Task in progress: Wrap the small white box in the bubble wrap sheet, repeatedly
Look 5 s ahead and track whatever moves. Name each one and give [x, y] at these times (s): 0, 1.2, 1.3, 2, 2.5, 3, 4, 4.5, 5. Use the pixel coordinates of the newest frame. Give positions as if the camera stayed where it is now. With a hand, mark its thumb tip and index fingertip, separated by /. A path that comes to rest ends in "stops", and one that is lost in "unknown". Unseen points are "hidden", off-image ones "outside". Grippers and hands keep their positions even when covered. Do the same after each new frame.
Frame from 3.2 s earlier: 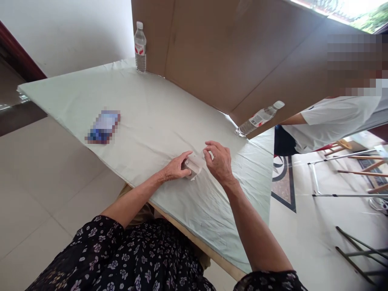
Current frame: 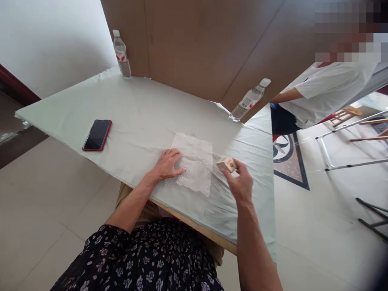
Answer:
small white box with red logo: [227, 166] [242, 174] [239, 175] [214, 161] [192, 162] stops
bubble wrap sheet: [192, 162] [192, 160] [192, 160] [192, 160] [192, 160] [192, 160] [192, 152] stops
left hand: [183, 170]/[184, 158] [182, 169]/[182, 158] [182, 168]/[183, 157] [183, 172]/[184, 158] [182, 172]/[185, 157] [181, 172]/[185, 157] [186, 167]/[189, 159] [187, 163]/[187, 161] [186, 161]/[185, 163]
right hand: [221, 168]/[228, 160] [237, 173]/[244, 166] [242, 175]/[255, 168] [212, 165]/[218, 154] [194, 169]/[194, 155] [197, 169]/[198, 154] [200, 165]/[199, 166] [198, 160]/[198, 162] [197, 161]/[198, 163]

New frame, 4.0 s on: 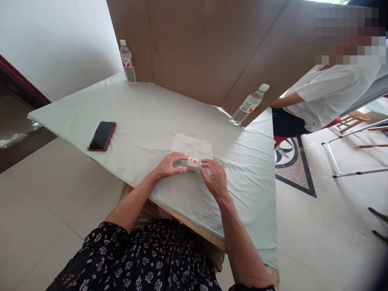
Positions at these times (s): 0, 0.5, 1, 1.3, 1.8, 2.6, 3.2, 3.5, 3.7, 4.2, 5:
bubble wrap sheet: [192, 154] [192, 152] [192, 151] [192, 151] [192, 151] [194, 154] [194, 155] [194, 155] [194, 155] [193, 156] [200, 156]
left hand: [186, 168]/[189, 160] [187, 164]/[187, 162] [186, 162]/[185, 164] [187, 162]/[186, 163] [187, 162]/[186, 164] [188, 164]/[185, 166] [188, 164]/[186, 165] [179, 162]/[180, 159] [177, 161]/[176, 157] [178, 161]/[172, 161] [188, 161]/[188, 161]
right hand: [200, 166]/[199, 167] [198, 162]/[198, 164] [197, 162]/[198, 165] [198, 162]/[199, 165] [199, 162]/[200, 164] [200, 164]/[200, 167] [194, 171]/[190, 165] [191, 173]/[188, 164] [190, 173]/[187, 164] [190, 170]/[186, 165] [190, 173]/[189, 170]

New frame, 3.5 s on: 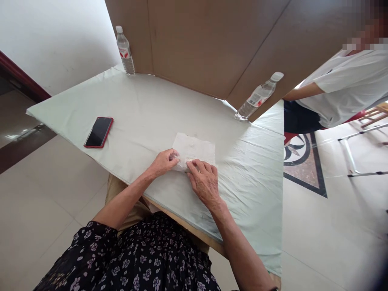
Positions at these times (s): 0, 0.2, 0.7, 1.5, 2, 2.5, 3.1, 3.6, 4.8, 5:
bubble wrap sheet: [194, 154] [194, 154] [194, 154] [201, 155] [202, 157] [200, 156] [199, 154] [196, 153] stops
left hand: [179, 161]/[180, 157] [176, 159]/[175, 155] [177, 159]/[171, 159] [188, 160]/[187, 159] [190, 166]/[194, 166] [190, 168]/[194, 165] [192, 169]/[196, 169] [191, 169]/[196, 165] [192, 166]/[195, 158] [192, 165]/[194, 160]
right hand: [191, 172]/[187, 163] [189, 172]/[186, 163] [189, 169]/[186, 163] [189, 173]/[189, 169] [210, 173]/[208, 169] [205, 167]/[215, 160] [203, 162]/[212, 150] [199, 160]/[205, 151] [205, 165]/[207, 153] [199, 166]/[201, 153]

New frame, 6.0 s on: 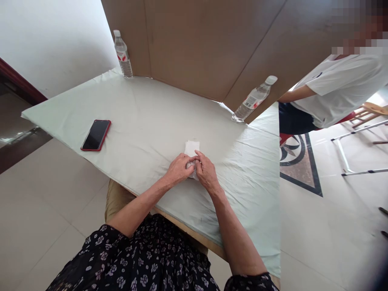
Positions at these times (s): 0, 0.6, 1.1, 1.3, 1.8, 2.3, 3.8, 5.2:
small white box with red logo: [191, 168] [192, 167] [192, 167] [192, 167] [192, 166] [192, 168] [189, 175] [191, 158]
bubble wrap sheet: [192, 158] [194, 158] [194, 158] [195, 159] [195, 160] [194, 161] [190, 175] [191, 156]
left hand: [191, 166]/[194, 161] [193, 167]/[195, 157] [193, 168]/[197, 158] [193, 168]/[197, 158] [193, 169]/[197, 155] [193, 169]/[196, 164] [191, 177]/[195, 165] [190, 157]/[191, 147]
right hand: [197, 162]/[193, 152] [202, 158]/[203, 148] [200, 148]/[202, 138] [198, 148]/[199, 137] [198, 146]/[196, 145] [198, 148]/[202, 143] [197, 180]/[191, 178] [190, 156]/[191, 150]

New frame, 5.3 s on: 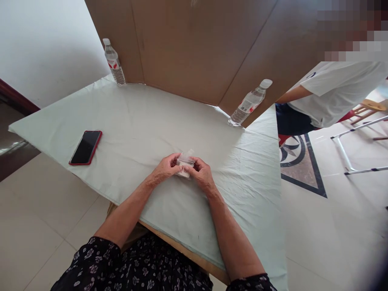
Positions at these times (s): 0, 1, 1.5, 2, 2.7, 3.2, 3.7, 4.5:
small white box with red logo: [185, 168] [182, 170] [180, 170] [182, 170] [180, 161] stops
left hand: [184, 168]/[186, 156] [180, 168]/[185, 161] [180, 165]/[183, 161] [180, 166]/[184, 162] [167, 156]/[171, 149] [161, 168]/[162, 156] [139, 183]/[130, 169] [176, 169]/[182, 153]
right hand: [184, 166]/[185, 159] [185, 156]/[183, 158] [181, 169]/[179, 171] [180, 177]/[184, 158] [179, 166]/[181, 155] [206, 176]/[211, 167] [237, 193]/[249, 188] [183, 169]/[184, 152]

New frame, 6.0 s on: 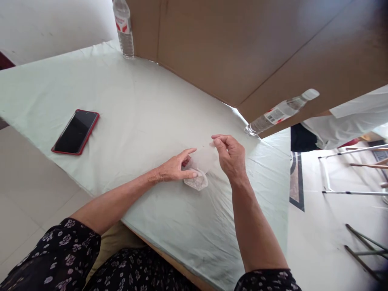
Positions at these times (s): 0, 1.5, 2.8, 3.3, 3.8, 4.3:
small white box with red logo: [193, 174] [194, 172] [208, 171] [220, 179] [234, 188] [234, 188]
bubble wrap sheet: [198, 168] [199, 159] [192, 170] stops
left hand: [196, 174]/[196, 150] [171, 153]/[171, 154] [179, 195]/[180, 164] [181, 194]/[180, 162] [178, 182]/[178, 161] [173, 180]/[177, 163]
right hand: [217, 140]/[212, 145] [220, 166]/[220, 172] [207, 177]/[212, 165] [213, 189]/[221, 174] [198, 199]/[204, 182] [211, 191]/[209, 182]

